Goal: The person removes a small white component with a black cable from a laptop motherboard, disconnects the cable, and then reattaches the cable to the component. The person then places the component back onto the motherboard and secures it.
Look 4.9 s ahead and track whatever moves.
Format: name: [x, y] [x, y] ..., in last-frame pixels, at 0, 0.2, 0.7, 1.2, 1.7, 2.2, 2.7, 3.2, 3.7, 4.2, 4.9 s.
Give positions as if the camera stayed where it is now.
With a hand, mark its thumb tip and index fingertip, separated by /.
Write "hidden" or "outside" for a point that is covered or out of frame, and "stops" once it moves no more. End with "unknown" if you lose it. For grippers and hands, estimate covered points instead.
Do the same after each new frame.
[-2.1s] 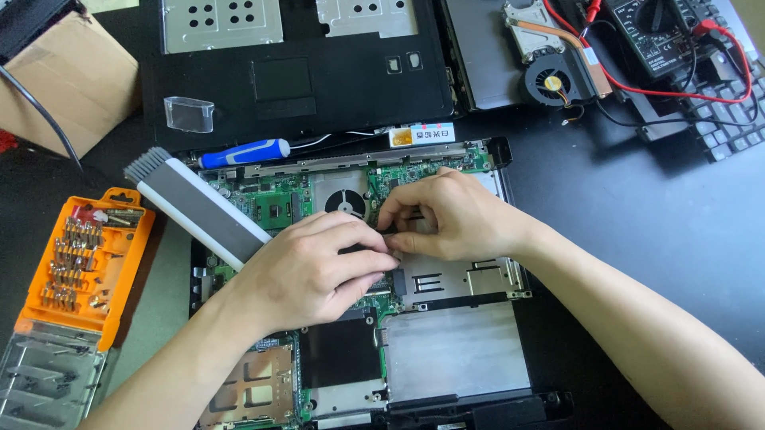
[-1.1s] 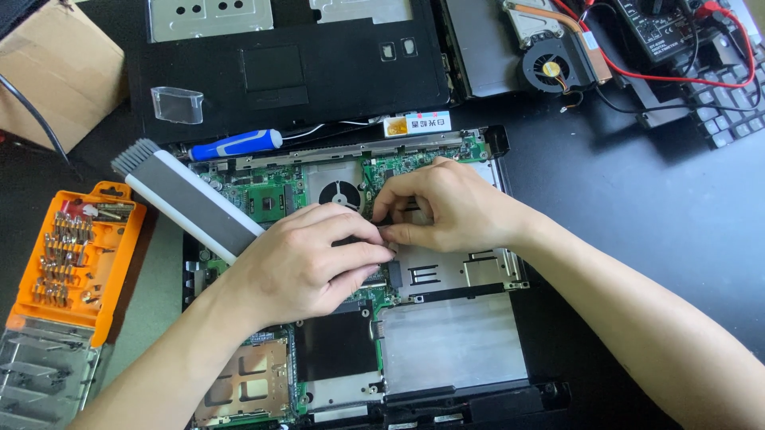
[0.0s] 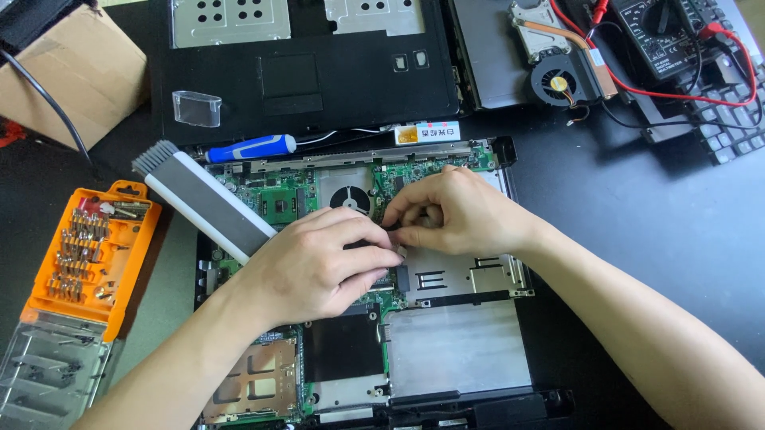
gray and white cleaning brush: [212, 205] [212, 205] [212, 205] [212, 205] [212, 205] [212, 205] [212, 205] [212, 205] [212, 205] [200, 208] [201, 220]
small white module with black cable: hidden [392, 240] [393, 240] [392, 240] [392, 242] [393, 241] [393, 241] [397, 241] [395, 245] [381, 249] [372, 247]
left hand: [385, 274]/[397, 260] [384, 273]/[397, 261] [385, 274]/[398, 260] [386, 274]/[398, 260] [385, 275]/[397, 262] [384, 275]/[397, 262] [384, 274]/[396, 260] [389, 260]/[394, 260] [387, 262]/[391, 264] [307, 249]/[313, 234] [241, 250]/[278, 244]
right hand: [398, 237]/[387, 227] [402, 250]/[386, 227] [398, 253]/[385, 227] [397, 252]/[385, 226] [395, 250]/[392, 240] [394, 253]/[394, 245] [395, 248]/[394, 240] [398, 246]/[401, 233] [397, 245]/[401, 226] [394, 246]/[399, 226] [420, 181]/[414, 148]

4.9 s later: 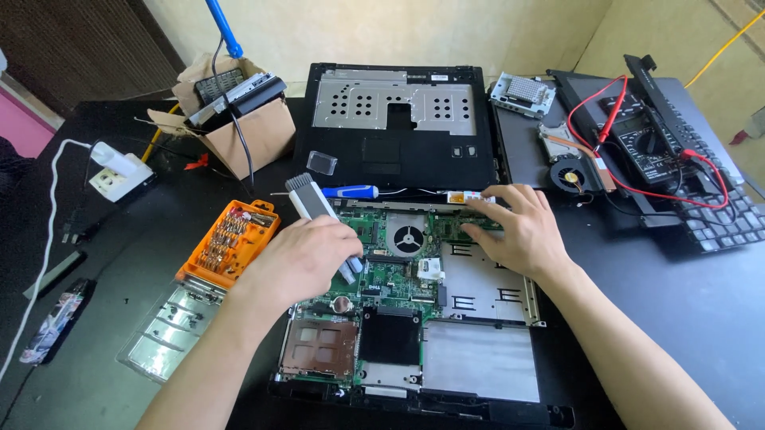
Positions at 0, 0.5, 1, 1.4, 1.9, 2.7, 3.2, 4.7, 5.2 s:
gray and white cleaning brush: [319, 217] [310, 210] [321, 211] [369, 235] [377, 252] [292, 176] [265, 197] [279, 201] [279, 201]
small white module with black cable: [429, 269] [429, 269] [429, 269] [429, 269] [429, 269] [424, 267] [422, 266] [429, 246] [413, 218]
left hand: [327, 254]/[352, 257] [335, 248]/[352, 253] [344, 242]/[358, 247] [371, 226]/[344, 151] [392, 264]/[399, 226] [302, 192]/[339, 181] [285, 217]/[314, 206] [417, 246]/[416, 249] [421, 237]/[411, 236]
right hand: [469, 228]/[467, 201] [481, 215]/[478, 202] [481, 217]/[480, 203] [478, 215]/[480, 200] [480, 216]/[478, 202] [434, 282]/[428, 275] [433, 270]/[429, 271] [498, 210]/[482, 217] [485, 210]/[477, 205]

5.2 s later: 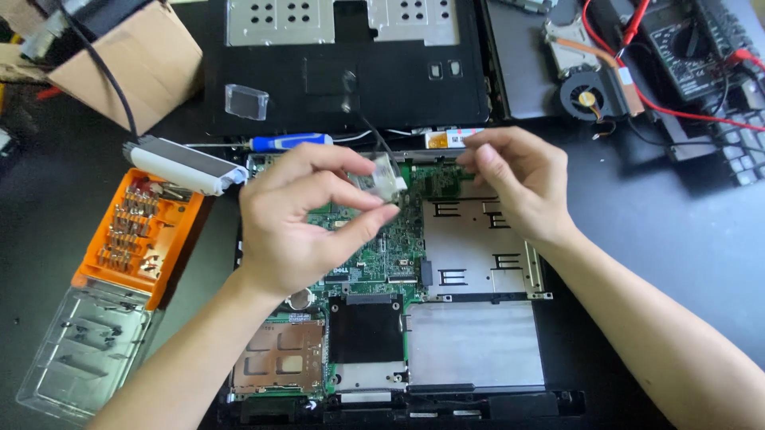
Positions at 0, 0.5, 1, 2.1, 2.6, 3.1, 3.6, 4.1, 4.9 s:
small white module with black cable: [380, 178] [365, 187] hidden hidden hidden [433, 341] [411, 218] [384, 191] [401, 191]
left hand: [393, 206]/[378, 208] [391, 206]/[377, 199] outside/[427, 357] [465, 357]/[464, 349] [455, 350]/[468, 348] [468, 347]/[473, 343] [409, 232]/[418, 228] [387, 214]/[395, 206] [403, 228]/[409, 216]
right hand: [478, 152]/[466, 144] [445, 176]/[443, 173] [437, 188]/[436, 183] [449, 181]/[447, 177] [513, 329]/[435, 244] [486, 322]/[458, 242] [455, 213]/[431, 137] [494, 141]/[481, 94] [540, 122]/[520, 125]

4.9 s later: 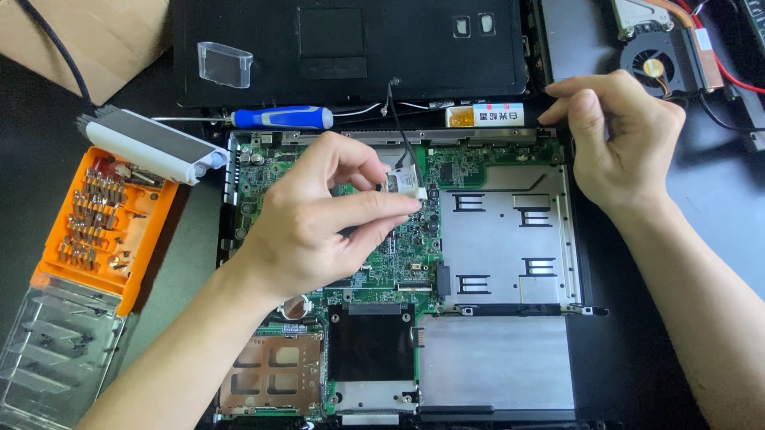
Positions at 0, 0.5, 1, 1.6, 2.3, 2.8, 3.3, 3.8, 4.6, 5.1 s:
small white module with black cable: [404, 182] [407, 191] [418, 246] [419, 238] [418, 239] [415, 239] [410, 244] hidden hidden hidden
left hand: [406, 216]/[413, 203] [407, 225]/[419, 213] [406, 269]/[412, 270] [409, 262]/[413, 267] [401, 260]/[417, 260] [408, 275]/[421, 259] [410, 292]/[410, 262] [404, 276]/[387, 268] [411, 282]/[392, 259] [418, 285]/[398, 259]
right hand: [581, 87]/[553, 90] [505, 148]/[532, 117] [505, 144]/[527, 124] [505, 145]/[527, 122] [506, 141]/[529, 120] [475, 174]/[495, 162] [428, 270]/[433, 256] [432, 251]/[437, 258] [452, 241]/[433, 228] [429, 223]/[440, 227]

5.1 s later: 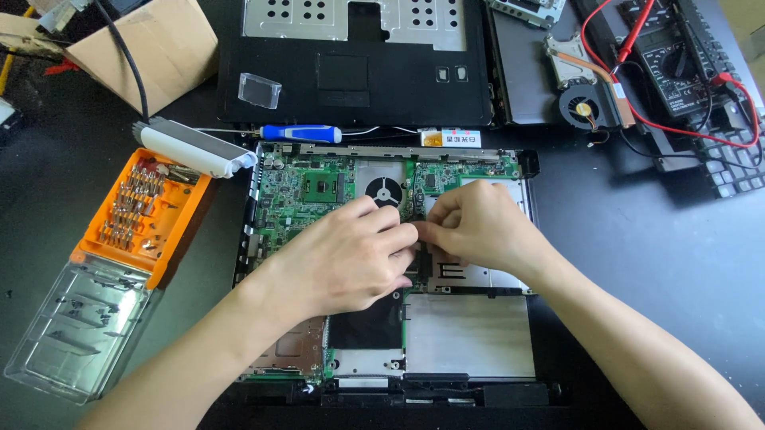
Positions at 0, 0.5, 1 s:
left hand: [409, 280]/[392, 257] [412, 258]/[392, 259] [400, 256]/[400, 259]
right hand: [419, 228]/[428, 233] [408, 220]/[416, 203] [416, 211]/[417, 204]

